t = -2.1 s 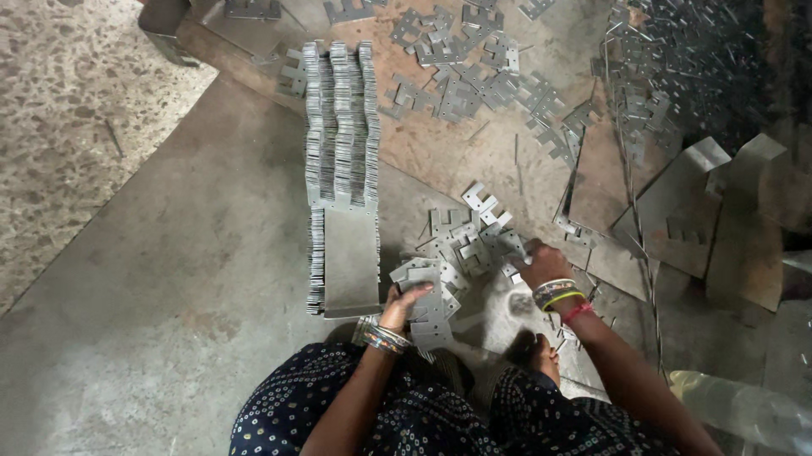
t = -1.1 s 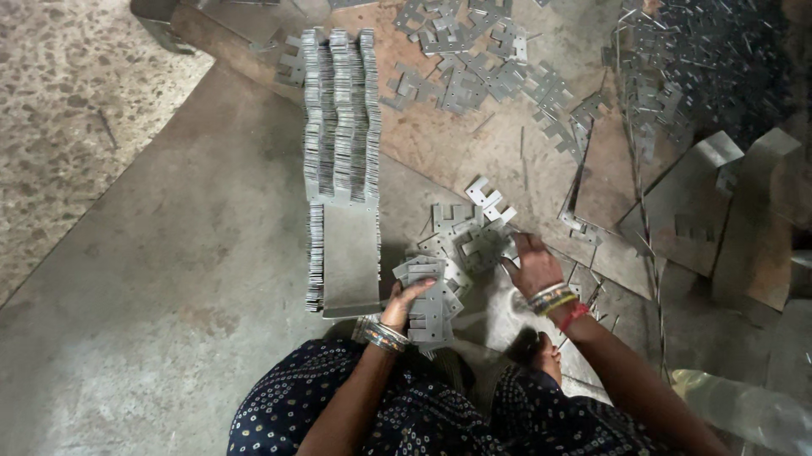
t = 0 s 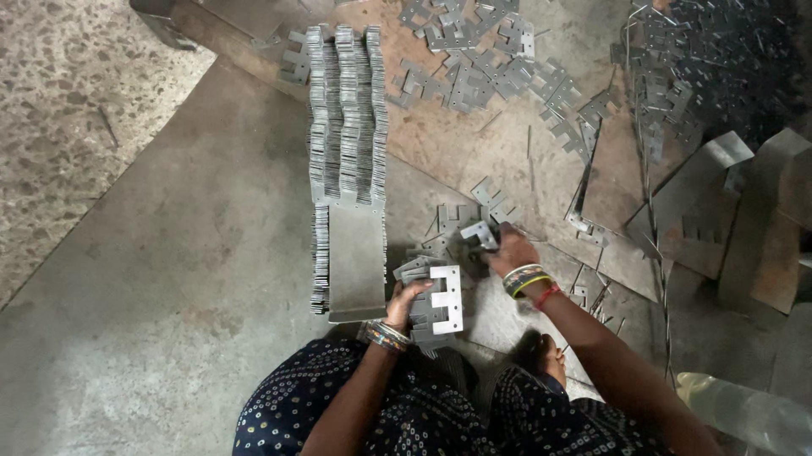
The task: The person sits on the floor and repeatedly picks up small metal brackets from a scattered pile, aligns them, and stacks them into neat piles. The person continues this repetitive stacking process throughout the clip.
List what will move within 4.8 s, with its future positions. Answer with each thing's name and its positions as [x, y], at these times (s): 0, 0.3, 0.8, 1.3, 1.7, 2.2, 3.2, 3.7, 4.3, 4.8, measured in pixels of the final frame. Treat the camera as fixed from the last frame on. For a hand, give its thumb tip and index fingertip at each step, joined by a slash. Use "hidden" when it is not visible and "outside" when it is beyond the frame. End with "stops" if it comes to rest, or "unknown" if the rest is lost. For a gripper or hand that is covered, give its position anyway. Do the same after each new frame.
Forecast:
E-shaped metal plate: [458, 217] [458, 217] [458, 217] [462, 221] [436, 271] [433, 277] hidden hidden hidden hidden
E-shaped metal plate: hidden hidden hidden hidden hidden [509, 269] [508, 268] [476, 285] [439, 304] [443, 296]
left hand: [419, 282]/[429, 281] [425, 279]/[431, 272] [422, 279]/[427, 273] [421, 280]/[426, 271] [415, 273]/[425, 268] [421, 277]/[427, 268] [412, 274]/[422, 262] [409, 271]/[420, 261] [405, 274]/[413, 266] [412, 268]/[419, 259]
right hand: [485, 255]/[500, 231] [495, 262]/[500, 249] [521, 289]/[504, 263] [481, 237]/[464, 205] [488, 238]/[476, 218] [496, 227]/[499, 210] [503, 272]/[506, 251] [514, 265]/[503, 253] [469, 267]/[471, 244] [498, 298]/[509, 292]

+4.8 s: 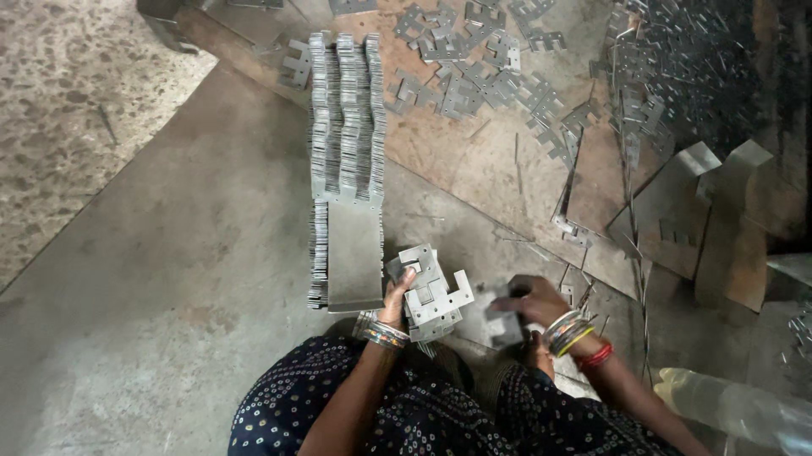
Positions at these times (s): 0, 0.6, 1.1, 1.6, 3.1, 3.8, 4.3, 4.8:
bunch of E-shaped metal plates: [431, 295] [439, 293] [431, 226] [383, 235] [369, 236] [359, 208] [358, 202] [374, 191]
long bent metal rod: [631, 198] [631, 198] [631, 198] [631, 198] [631, 198] [631, 198] [631, 198] [653, 198]
left hand: [411, 271]/[418, 263] [418, 273]/[427, 263] [449, 243]/[424, 192] [393, 265]/[381, 205] [318, 217]/[314, 190] [290, 167]/[313, 150] [308, 170]/[312, 164] [328, 172]/[302, 173]
right hand: [497, 300]/[507, 294] [464, 286]/[473, 266] [499, 228]/[488, 208] [377, 269]/[419, 188] [383, 263]/[395, 202] [357, 245]/[398, 156] [359, 242]/[391, 155] [579, 268]/[612, 258]

